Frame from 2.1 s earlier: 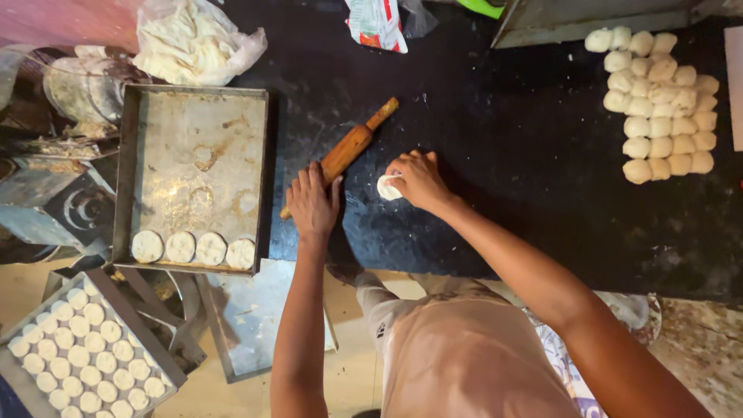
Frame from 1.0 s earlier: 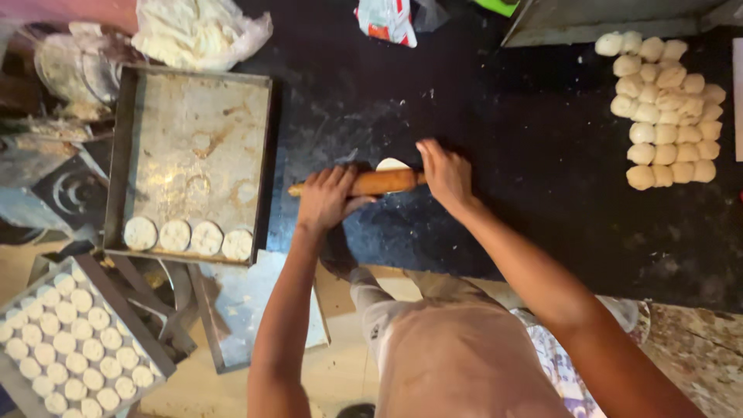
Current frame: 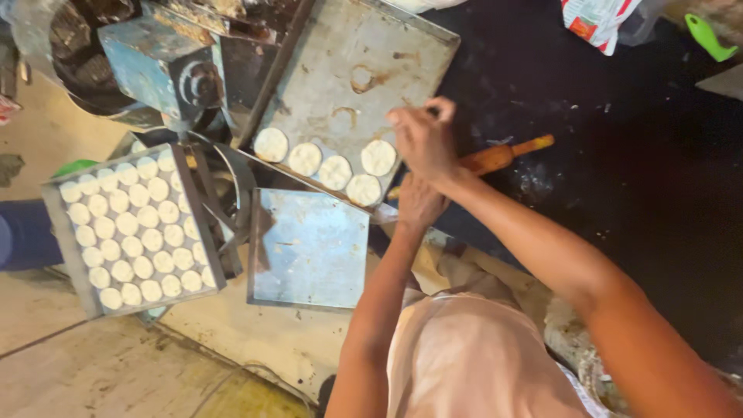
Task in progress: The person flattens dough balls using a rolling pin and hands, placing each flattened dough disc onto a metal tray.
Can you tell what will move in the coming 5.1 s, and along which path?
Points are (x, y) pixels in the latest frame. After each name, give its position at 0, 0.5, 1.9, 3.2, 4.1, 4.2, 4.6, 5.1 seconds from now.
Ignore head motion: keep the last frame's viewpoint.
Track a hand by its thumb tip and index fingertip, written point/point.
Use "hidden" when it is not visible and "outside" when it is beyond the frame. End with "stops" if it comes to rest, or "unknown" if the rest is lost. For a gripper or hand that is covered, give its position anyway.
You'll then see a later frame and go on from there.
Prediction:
wooden rolling pin: (476, 165) (482, 177) (522, 134) (531, 140) (483, 151) (487, 157) (483, 165) (495, 171)
white dough piece 2: hidden hidden (585, 183) (560, 184) (552, 177) (550, 185) (470, 181) (361, 136)
left hand: (452, 189)/(448, 165) (467, 194)/(453, 189) (512, 150)/(496, 125) (524, 159)/(506, 133) (479, 174)/(463, 152) (479, 173)/(460, 151) (471, 179)/(456, 159) (465, 191)/(463, 163)
right hand: (393, 138)/(390, 140) (532, 164)/(530, 161) (572, 203)/(606, 165) (535, 201)/(545, 185) (553, 176)/(558, 163) (553, 185)/(549, 178) (474, 165)/(465, 168) (364, 120)/(356, 103)

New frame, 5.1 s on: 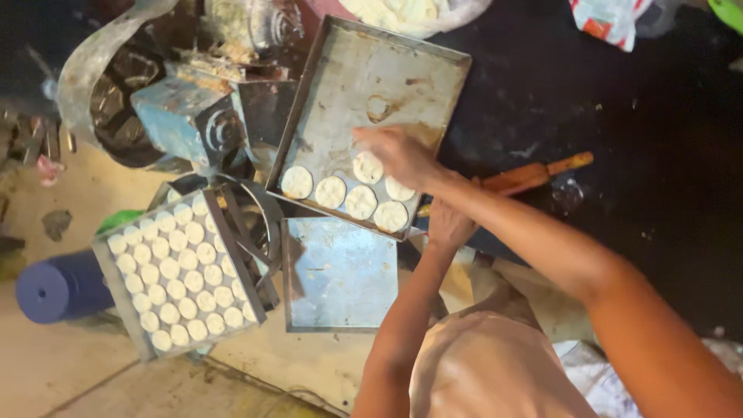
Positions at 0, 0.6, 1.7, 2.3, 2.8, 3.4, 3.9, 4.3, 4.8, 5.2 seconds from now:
wooden rolling pin: (507, 183) (493, 189) (507, 192) (500, 181) (507, 177) (510, 174) (509, 173) (510, 170) (523, 170) (539, 165)
white dough piece 2: (368, 167) (366, 171) (386, 173) stops
white dough piece 3: outside outside outside (627, 200) (588, 188) (594, 180) (578, 176) (576, 179) (588, 187) (588, 187)
left hand: (479, 206)/(473, 179) (477, 207)/(464, 183) (501, 210)/(484, 183) (502, 200)/(477, 183) (505, 198)/(482, 183) (506, 192)/(483, 175) (504, 191)/(481, 174) (506, 190)/(484, 175) (522, 187)/(495, 169) (538, 180)/(507, 158)
right hand: (368, 152)/(360, 135) (371, 217)/(374, 173) outside (643, 216)/(634, 200) (594, 207)/(573, 187) (586, 194)/(603, 152) (571, 192)/(585, 156) (564, 193)/(570, 151) (577, 173)/(564, 170) (593, 125)/(595, 135)

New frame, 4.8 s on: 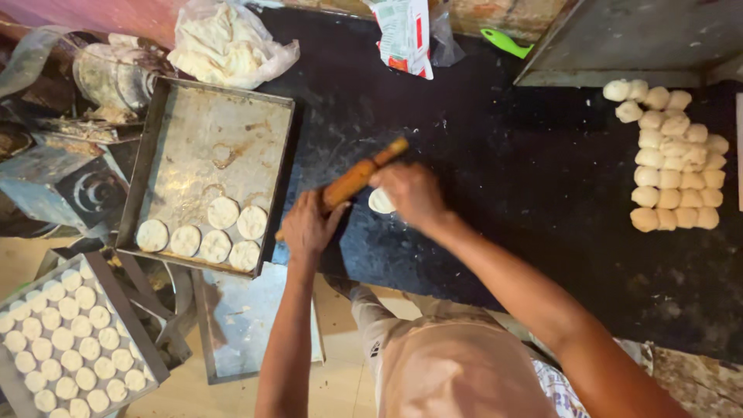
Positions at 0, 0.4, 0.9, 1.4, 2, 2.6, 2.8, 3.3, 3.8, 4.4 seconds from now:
wooden rolling pin: (345, 187) (362, 180) (314, 194) (326, 198) (353, 206) (342, 215) (339, 195) (344, 168) (350, 166) (352, 163)
white dough piece 3: (382, 200) (382, 200) (373, 196) (265, 209) (174, 206) (200, 200) stops
white dough piece 4: (616, 91) (616, 91) (616, 91) (616, 91) (616, 91) (616, 91) (616, 91) (591, 105) (434, 144) (399, 186)
left hand: (346, 203)/(320, 190) (360, 194)/(334, 176) (317, 211)/(289, 203) (325, 215)/(298, 200) (335, 229)/(328, 206) (340, 231)/(325, 217) (345, 212)/(323, 198) (349, 183)/(323, 173) stops
right hand: (383, 184)/(377, 182) (398, 136)/(406, 145) (370, 193)/(371, 183) (269, 202)/(268, 199) (187, 230)/(167, 199) (349, 159)/(353, 161) (521, 126)/(530, 154) (584, 119)/(591, 105) (450, 156)/(436, 138) (416, 205)/(391, 194)

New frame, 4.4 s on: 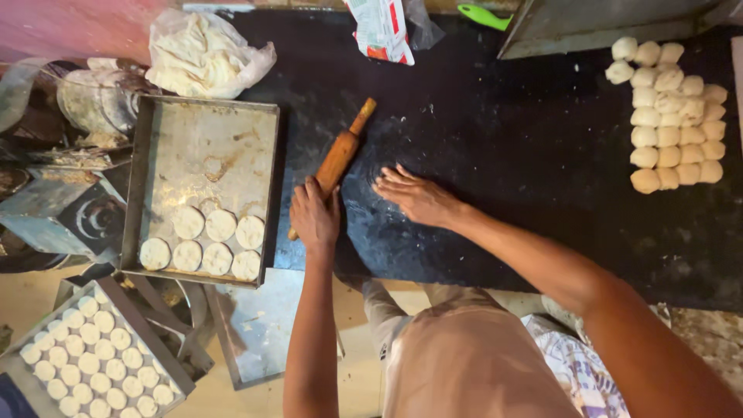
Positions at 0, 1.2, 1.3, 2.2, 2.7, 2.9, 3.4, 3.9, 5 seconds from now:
wooden rolling pin: (333, 166) (367, 217) (343, 216) (348, 190) (352, 192) (350, 210) (334, 176) (329, 172) (364, 186)
white dough piece 4: (382, 182) (383, 191) (383, 191) (151, 219) (165, 218) stops
white dough piece 5: (644, 180) (644, 180) (644, 180) hidden hidden hidden (642, 185) (415, 184) (392, 198)
left hand: (335, 186)/(308, 177) (361, 230)/(347, 201) (341, 231)/(324, 208) (340, 220)/(325, 197) (334, 223)/(324, 206) (330, 233)/(322, 231) (335, 195)/(311, 185) (332, 195)/(305, 184) (362, 193)/(336, 168)
right hand: (402, 199)/(375, 192) (406, 178)/(409, 171) (395, 176)/(397, 158) (166, 207)/(148, 206) (238, 186)/(239, 181) (407, 176)/(408, 202) (636, 185)/(643, 174) (422, 192)/(416, 172) (401, 138)/(400, 135)

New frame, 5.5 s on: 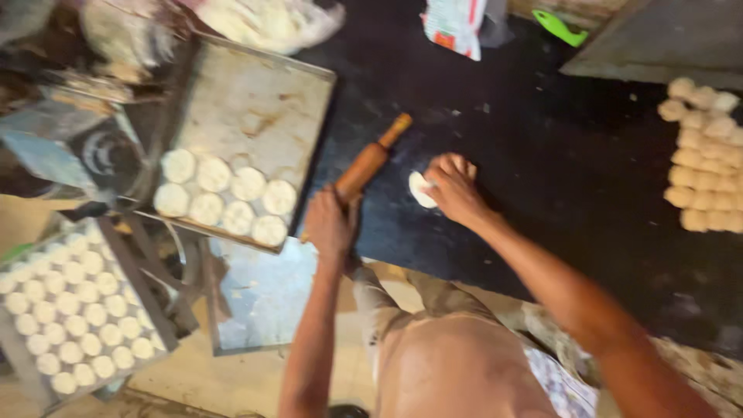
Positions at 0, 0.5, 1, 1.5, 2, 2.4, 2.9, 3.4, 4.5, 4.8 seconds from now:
wooden rolling pin: (356, 175) (393, 182) (402, 192) (403, 166) (399, 140) (398, 142) (402, 141) (409, 148) (374, 185) (380, 189)
white dough piece 5: (421, 189) (202, 149) (202, 133) (210, 141) stops
white dough piece 6: (686, 157) hidden hidden hidden (682, 156) (465, 181) (445, 178) (446, 187) (432, 195) (366, 202)
left hand: (357, 195)/(332, 182) (374, 212)/(364, 196) (379, 220)/(377, 197) (391, 185)/(375, 165) (393, 163)/(372, 141) (392, 167)/(370, 145) (395, 169)/(373, 145) (397, 170)/(381, 144) (370, 199)/(345, 188) (373, 212)/(354, 189)
right hand: (421, 185)/(430, 177) (205, 152)/(202, 151) (209, 163)/(198, 146) (563, 193)/(563, 212) (689, 158)/(699, 146) (467, 196)/(474, 173) (454, 183)/(453, 154) (426, 240)/(441, 188) (431, 195)/(430, 189) (355, 188)/(344, 182)

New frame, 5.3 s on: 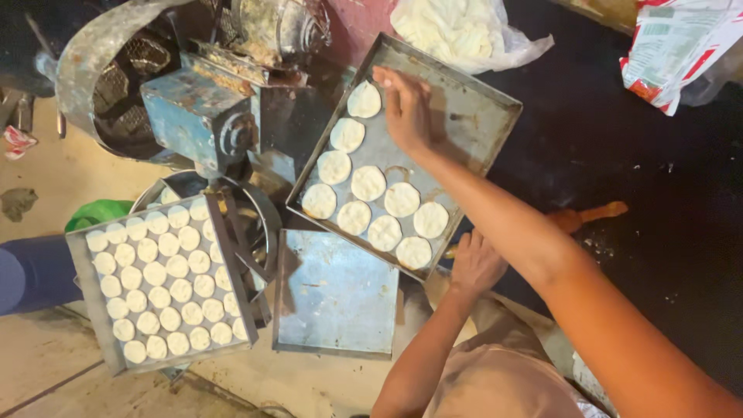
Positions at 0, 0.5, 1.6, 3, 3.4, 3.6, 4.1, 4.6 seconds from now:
wooden rolling pin: (542, 229) (530, 242) (555, 190) (575, 215) (570, 219) (566, 253) (530, 230) (553, 230)
white dough piece 7: hidden hidden (638, 242) (598, 250) (597, 239) (597, 239) (528, 220) (401, 66)
left hand: (503, 253)/(502, 239) (506, 256)/(495, 240) (543, 210)/(526, 186) (568, 234)/(541, 211) (573, 232)/(546, 203) (547, 267)/(549, 236) (514, 247)/(500, 223) (509, 257)/(505, 241)
right hand: (387, 85)/(376, 69) (508, 143)/(500, 148) (650, 265)/(647, 250) (618, 252)/(615, 226) (633, 200)/(628, 201) (641, 235)/(638, 228) (527, 204)/(523, 205) (426, 69)/(418, 43)

